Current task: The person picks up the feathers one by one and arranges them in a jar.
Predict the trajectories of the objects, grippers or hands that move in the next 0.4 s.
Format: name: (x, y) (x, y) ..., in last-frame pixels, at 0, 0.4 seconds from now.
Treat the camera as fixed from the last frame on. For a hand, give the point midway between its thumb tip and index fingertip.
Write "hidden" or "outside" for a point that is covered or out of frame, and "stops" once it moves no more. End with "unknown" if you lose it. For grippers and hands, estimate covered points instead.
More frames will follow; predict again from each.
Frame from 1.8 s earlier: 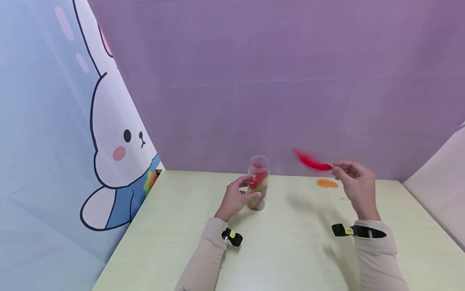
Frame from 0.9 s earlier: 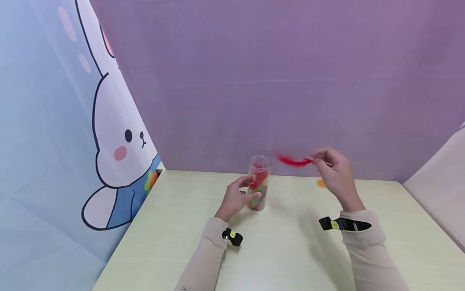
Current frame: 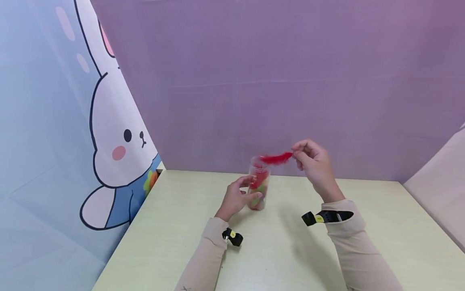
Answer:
right hand: (292, 150) (282, 150)

